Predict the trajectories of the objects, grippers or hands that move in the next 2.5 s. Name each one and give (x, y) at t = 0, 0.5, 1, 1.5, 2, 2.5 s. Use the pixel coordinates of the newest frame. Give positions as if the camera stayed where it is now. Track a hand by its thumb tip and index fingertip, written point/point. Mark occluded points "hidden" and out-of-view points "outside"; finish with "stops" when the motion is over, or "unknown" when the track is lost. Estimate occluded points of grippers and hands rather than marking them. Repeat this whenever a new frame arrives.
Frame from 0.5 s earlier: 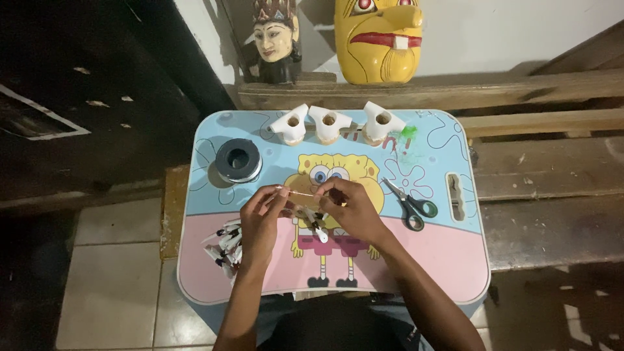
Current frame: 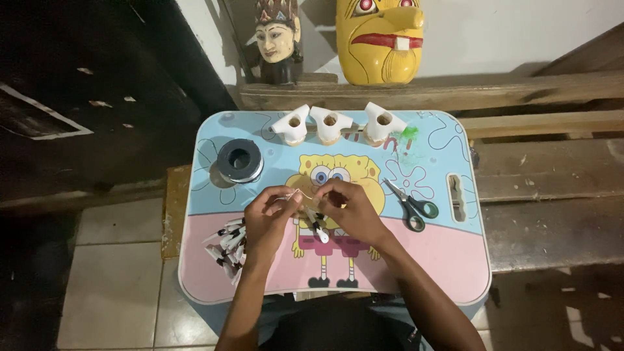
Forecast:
right hand: (318, 202)/(316, 198) (315, 207)/(315, 203) (311, 214)/(305, 198) (314, 205)/(311, 201) stops

